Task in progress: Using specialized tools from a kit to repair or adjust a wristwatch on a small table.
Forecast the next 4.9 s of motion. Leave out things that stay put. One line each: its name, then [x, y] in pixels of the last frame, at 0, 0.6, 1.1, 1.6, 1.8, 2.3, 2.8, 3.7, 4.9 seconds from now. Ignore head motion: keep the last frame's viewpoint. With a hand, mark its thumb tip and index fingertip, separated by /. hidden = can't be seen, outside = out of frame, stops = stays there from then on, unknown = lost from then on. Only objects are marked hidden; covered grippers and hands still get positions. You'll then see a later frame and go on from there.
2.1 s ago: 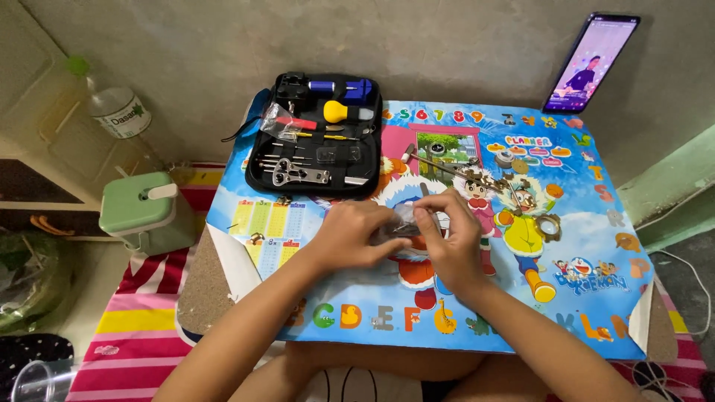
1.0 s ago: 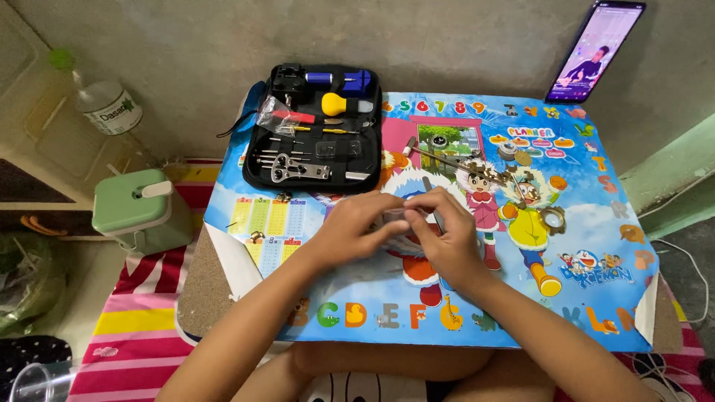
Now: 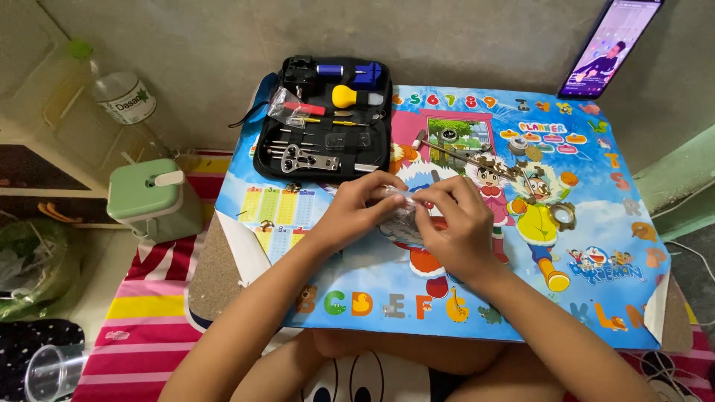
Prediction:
left hand: [403, 200]/[410, 190] [407, 202]/[413, 197] [402, 200]/[409, 195] [401, 198]/[406, 191] [403, 200]/[406, 192] [405, 197]/[405, 205] [406, 202]/[408, 206] [409, 214]/[411, 202] [405, 212]/[412, 194]
right hand: [419, 201]/[415, 194] [414, 200]/[412, 197] [405, 202]/[406, 206] [408, 202]/[417, 191] [409, 207]/[414, 200] [409, 209]/[413, 209] [408, 212]/[411, 214] [416, 204]/[414, 201] [418, 201]/[414, 196]

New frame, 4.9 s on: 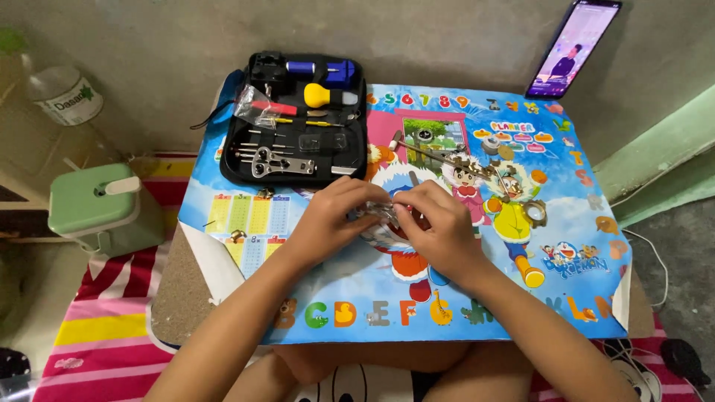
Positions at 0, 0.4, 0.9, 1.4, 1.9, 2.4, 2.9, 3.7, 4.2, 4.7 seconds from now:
small clear plastic bag of watch pins: [381, 223] [381, 223] [383, 224] [382, 226] [382, 223] [386, 224] [391, 232] [386, 255] [392, 237] [385, 241]
left hand: [384, 218]/[391, 199] [387, 217]/[390, 203] [385, 220]/[389, 206] [384, 221]/[388, 207] [388, 208]/[382, 201] [392, 213]/[395, 195] [388, 216]/[401, 205] [388, 253]/[379, 237] [385, 240]/[372, 238] [387, 227]/[373, 234]
right hand: [397, 205]/[393, 200] [397, 206]/[391, 201] [396, 208]/[393, 203] [396, 207]/[393, 204] [389, 212]/[391, 209] [398, 209]/[404, 228] [397, 206]/[410, 239] [381, 253]/[407, 264] [383, 249]/[402, 237] [394, 230]/[387, 220]

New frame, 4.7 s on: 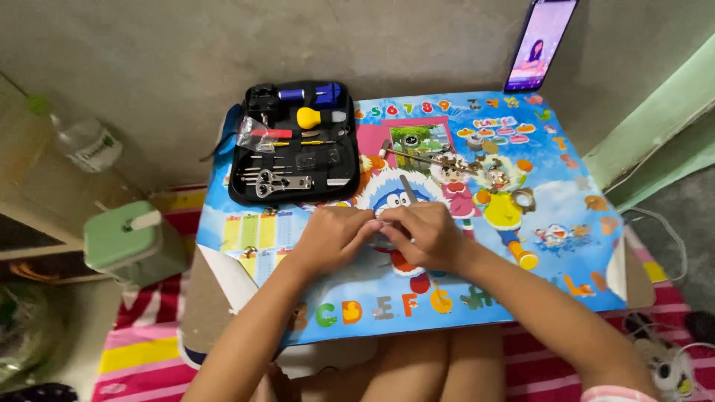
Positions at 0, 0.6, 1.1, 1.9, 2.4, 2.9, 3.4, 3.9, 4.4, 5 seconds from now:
small clear plastic bag of watch pins: [378, 237] [385, 237] [373, 231] [374, 227] [380, 227] [376, 225] [375, 227] [380, 225] [381, 223] [373, 218]
left hand: [377, 224]/[368, 233] [380, 223]/[376, 227] [370, 208]/[354, 221] [360, 196]/[361, 205] [367, 205]/[362, 206] [356, 199]/[354, 203] [352, 202]/[361, 207] [359, 212]/[367, 204] [370, 214]/[378, 197] [358, 205]/[359, 190]
right hand: [384, 226]/[377, 218] [385, 220]/[401, 236] [381, 217]/[379, 214] [391, 210]/[391, 208] [394, 204]/[392, 207] [393, 206]/[391, 207] [393, 213]/[394, 214] [392, 211]/[392, 210] [392, 210]/[390, 209] [392, 205]/[389, 206]

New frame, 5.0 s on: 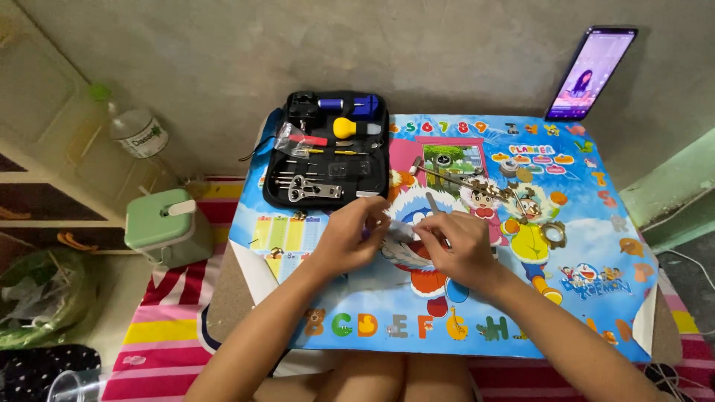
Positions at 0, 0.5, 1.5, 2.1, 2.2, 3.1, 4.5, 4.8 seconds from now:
small clear plastic bag of watch pins: [400, 238] [420, 228] [424, 229] [398, 239] [383, 238] [370, 239] [395, 250] [389, 236]
left hand: [387, 224]/[390, 209] [387, 216]/[388, 210] [436, 242]/[411, 218] [387, 259]/[388, 235] [369, 256]/[369, 236] [350, 236]/[356, 229] [377, 250]/[383, 230] [393, 239]/[385, 225]
right hand: [420, 227]/[418, 229] [430, 215]/[429, 209] [447, 233]/[468, 235] [422, 229]/[426, 216] [426, 221]/[427, 214] [416, 221]/[425, 222] [428, 222]/[434, 223] [435, 211]/[443, 214]

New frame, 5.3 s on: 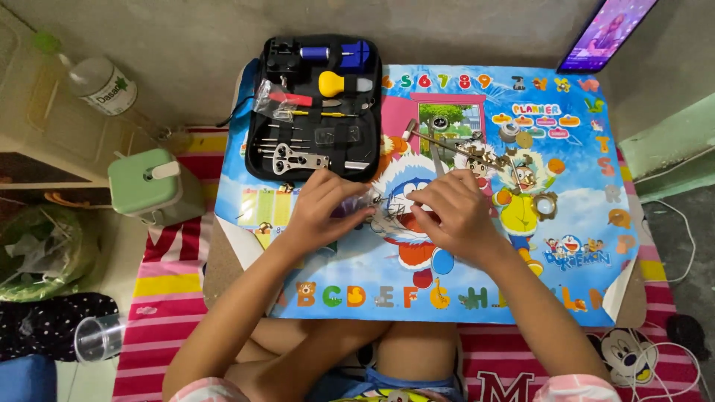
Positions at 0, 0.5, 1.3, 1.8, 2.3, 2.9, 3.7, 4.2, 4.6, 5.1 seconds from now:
metal tweezers: [438, 165] [438, 165] [436, 190] [455, 160] [441, 197] [430, 210] [457, 203] [452, 203] [427, 194] [421, 197]
left hand: [374, 207]/[371, 189] [359, 201]/[367, 192] [363, 198]/[357, 197] [363, 198]/[356, 199] [363, 201]/[357, 200] [364, 203]/[358, 203] [368, 210]/[359, 211] [374, 220]/[368, 218] stops
right hand: [411, 205]/[410, 201] [416, 206]/[413, 192] [440, 182]/[443, 177] [444, 189]/[441, 155] [429, 193]/[431, 204] [413, 218]/[423, 220] [437, 199]/[441, 209] [427, 204]/[427, 210] [413, 196]/[420, 201] [405, 199]/[410, 202]

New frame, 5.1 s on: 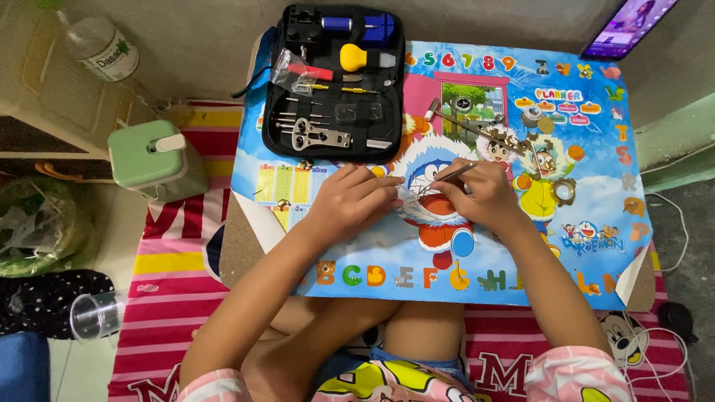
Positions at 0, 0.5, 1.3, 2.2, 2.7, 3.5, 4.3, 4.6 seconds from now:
metal tweezers: [448, 178] [499, 158] [455, 183] [459, 192] [469, 184] [474, 168] [441, 182] [454, 175]
right hand: [432, 178]/[436, 182] [478, 154]/[469, 167] [436, 192]/[434, 188] [439, 202]/[443, 199] [445, 192]/[447, 195] [449, 175]/[450, 180] [421, 187]/[426, 190] [428, 177]/[435, 186]

